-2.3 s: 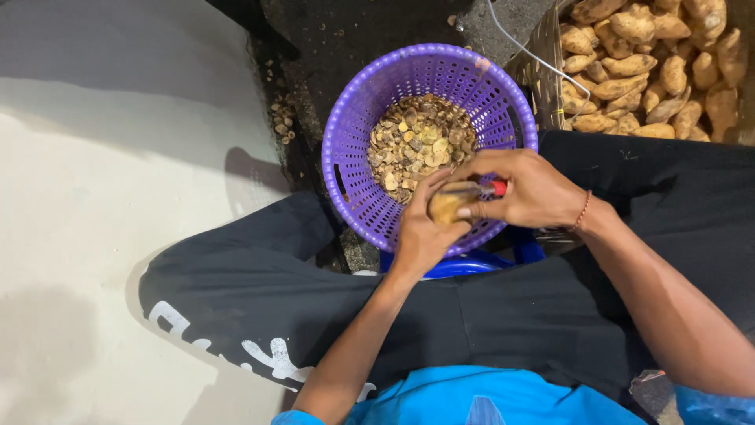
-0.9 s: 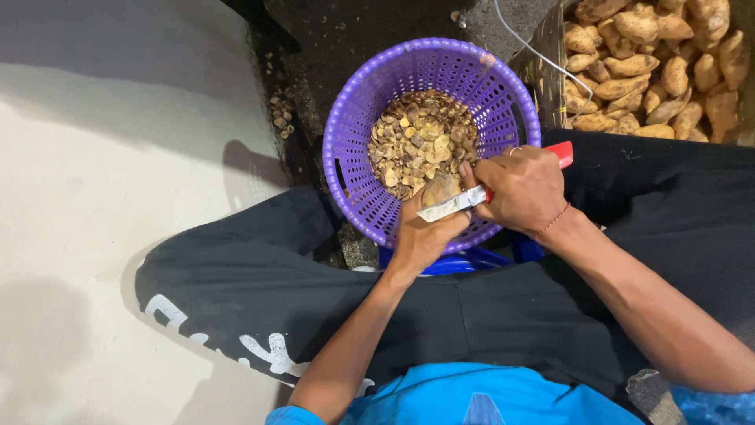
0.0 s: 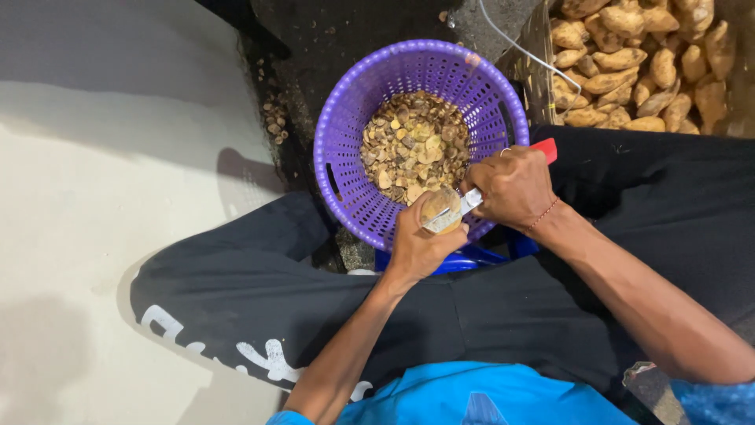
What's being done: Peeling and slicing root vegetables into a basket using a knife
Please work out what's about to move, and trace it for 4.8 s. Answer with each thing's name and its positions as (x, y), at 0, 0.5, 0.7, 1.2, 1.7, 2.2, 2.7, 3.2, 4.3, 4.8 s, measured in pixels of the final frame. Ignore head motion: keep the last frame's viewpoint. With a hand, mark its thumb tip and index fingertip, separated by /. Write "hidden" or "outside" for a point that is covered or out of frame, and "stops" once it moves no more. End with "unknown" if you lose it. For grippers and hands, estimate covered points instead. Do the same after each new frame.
red-handled knife: (488, 190) (494, 192) (486, 189) (483, 193) (482, 192) (476, 195) (477, 195) (477, 190) (490, 158) (482, 186)
stubby sweet potato: (440, 209) (448, 218) (438, 210) (439, 206) (437, 204) (431, 196) (431, 201) (433, 202) (423, 187) (431, 192)
left hand: (465, 228)/(452, 213) (470, 243)/(462, 229) (463, 224)/(449, 211) (462, 221)/(446, 206) (470, 220)/(453, 205) (454, 209)/(432, 194) (454, 214)/(436, 198) (455, 214)/(438, 198) (451, 200)/(424, 178) (467, 213)/(449, 191)
right hand: (469, 187)/(478, 189) (464, 183)/(482, 192) (464, 188)/(477, 188) (474, 200)/(488, 201) (471, 201)/(493, 202) (463, 195)/(474, 194) (464, 194)/(477, 193) (460, 194)/(470, 187) (477, 160)/(487, 163) (462, 185)/(473, 186)

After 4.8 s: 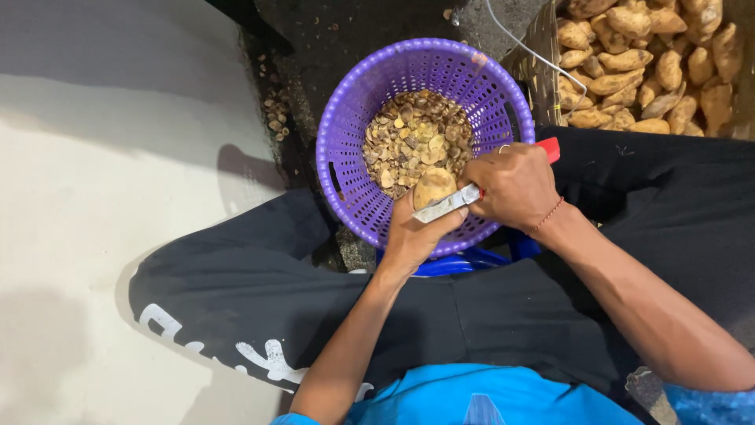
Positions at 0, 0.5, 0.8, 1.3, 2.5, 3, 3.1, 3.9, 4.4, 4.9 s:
red-handled knife: (486, 188) (489, 193) (489, 192) (487, 190) (511, 154) (485, 196) (485, 195) (483, 197) (482, 195) (479, 190)
stubby sweet potato: (434, 192) (441, 202) (440, 205) (444, 206) (443, 216) (433, 198) (434, 196) (436, 202) stops
left hand: (471, 215)/(453, 192) (475, 231)/(459, 209) (469, 231)/(455, 206) (468, 225)/(445, 200) (469, 235)/(449, 205) (464, 219)/(442, 191) (468, 220)/(447, 194) (468, 228)/(449, 197) stops
right hand: (466, 186)/(477, 187) (476, 191)/(480, 191) (476, 197)/(482, 193) (472, 195)/(484, 191) (495, 160)/(512, 160) (468, 187)/(481, 194) (470, 186)/(482, 193) (462, 188)/(478, 193) (462, 193)/(472, 191) (461, 193)/(472, 186)

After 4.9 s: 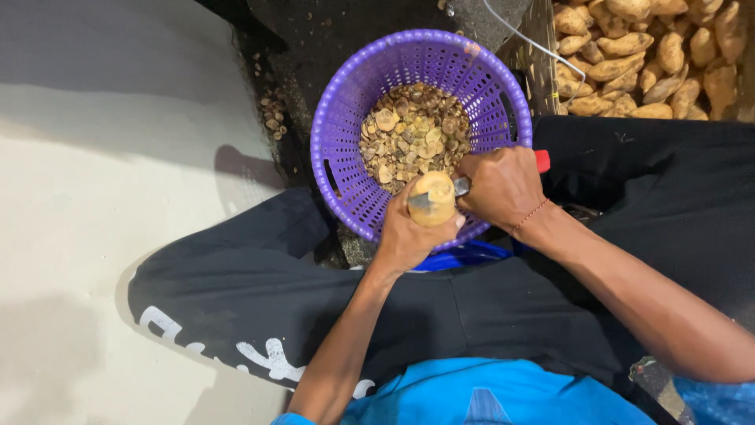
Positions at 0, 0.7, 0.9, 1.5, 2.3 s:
red-handled knife: (477, 183) (484, 147) (486, 149) (462, 181) (484, 172)
left hand: (467, 222)/(448, 192) (474, 228)/(453, 192) (465, 216)/(438, 184) (452, 209)/(412, 164) (444, 211)/(427, 177)
right hand: (458, 186)/(469, 179) (475, 151)/(493, 152) (475, 153)/(487, 155) (436, 215)/(431, 176) (462, 172)/(475, 174)

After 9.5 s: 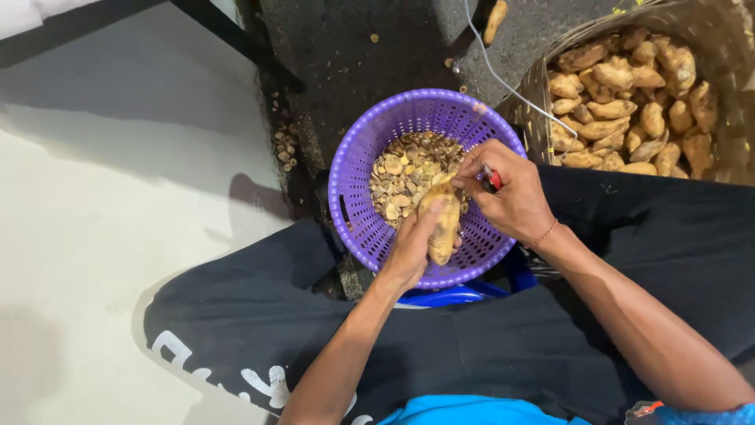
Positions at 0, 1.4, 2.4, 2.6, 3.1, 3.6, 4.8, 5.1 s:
red-handled knife: (491, 177) (475, 183) (503, 168) (491, 173) (500, 169) (499, 170) (500, 171) (474, 196)
long sweet potato with a dark blemish: (441, 220) (447, 209) (454, 205) (446, 198) (458, 211) (433, 205) (425, 201) (418, 198)
left hand: (439, 198)/(452, 207) (456, 218)/(448, 201) (468, 227)/(429, 208) (457, 220)/(428, 199) (466, 250)/(446, 193) (424, 193)/(431, 186) (413, 192)/(419, 186) (412, 194)/(414, 185)
right hand: (451, 181)/(461, 176) (437, 192)/(447, 176) (473, 157)/(471, 179) (451, 173)/(456, 163) (469, 159)/(468, 178) (465, 167)/(466, 169) (458, 176)/(465, 176) (436, 204)/(442, 190)

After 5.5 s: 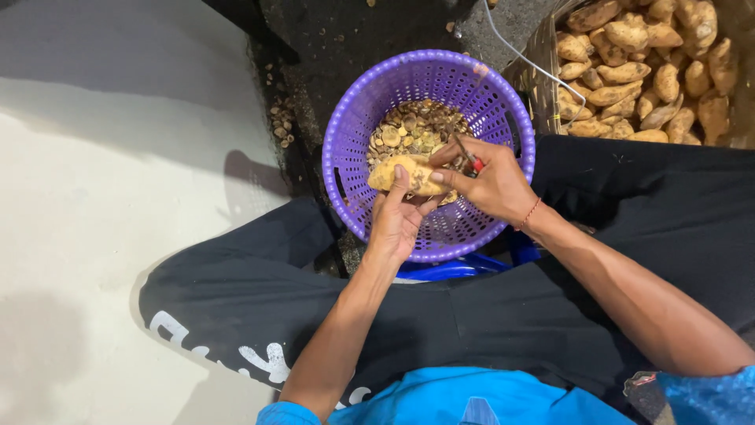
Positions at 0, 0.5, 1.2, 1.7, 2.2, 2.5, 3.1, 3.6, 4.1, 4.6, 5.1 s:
red-handled knife: (474, 164) (479, 156) (484, 149) (488, 147) (506, 135) (528, 123) (545, 118) (496, 142) (471, 161) (468, 169) (483, 147)
long sweet potato with a dark blemish: (412, 176) (419, 174) (444, 184) (447, 182) (458, 159) (470, 145) (481, 136) (444, 196) (436, 203) (430, 215) (439, 205)
left hand: (401, 164)/(411, 163) (404, 164)/(413, 156) (420, 169)/(455, 174) (471, 208)/(458, 174) (441, 179)/(454, 220) (442, 181)/(451, 217) (426, 185)/(421, 191) (457, 191)/(442, 167) (458, 198)/(442, 180) (417, 175)/(453, 180) (421, 172)/(453, 187)
right hand: (430, 179)/(434, 167) (445, 152)/(452, 168) (436, 154)/(444, 140) (439, 152)/(450, 135) (454, 132)/(474, 117) (474, 118)/(493, 105) (487, 106)/(506, 100) (460, 130)/(461, 155) (433, 170)/(436, 163) (431, 183)/(425, 176) (450, 134)/(454, 170)

